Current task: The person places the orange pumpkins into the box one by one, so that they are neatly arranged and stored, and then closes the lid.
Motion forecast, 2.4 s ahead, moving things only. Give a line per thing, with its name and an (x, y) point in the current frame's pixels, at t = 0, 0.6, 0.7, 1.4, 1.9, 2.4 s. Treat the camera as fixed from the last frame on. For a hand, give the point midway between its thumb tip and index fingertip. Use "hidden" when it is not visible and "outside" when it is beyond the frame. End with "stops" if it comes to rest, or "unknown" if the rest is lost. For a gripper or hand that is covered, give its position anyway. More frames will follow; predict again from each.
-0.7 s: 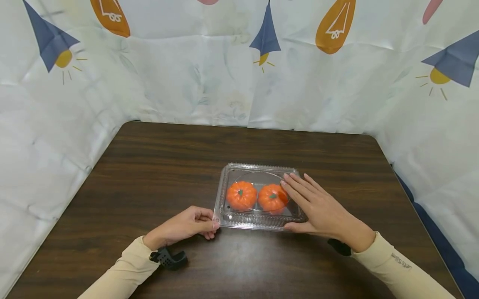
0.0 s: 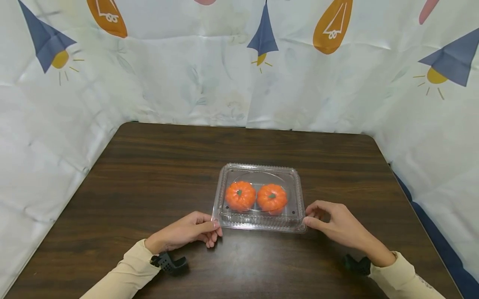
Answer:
clear plastic clamshell box: (259, 198) (259, 196) (259, 195) (258, 190) (259, 187) hidden
left hand: (211, 235) (213, 235) (213, 235) (215, 226) (215, 223) unknown
right hand: (299, 221) (293, 232) (292, 231) (288, 227) (288, 223) unknown

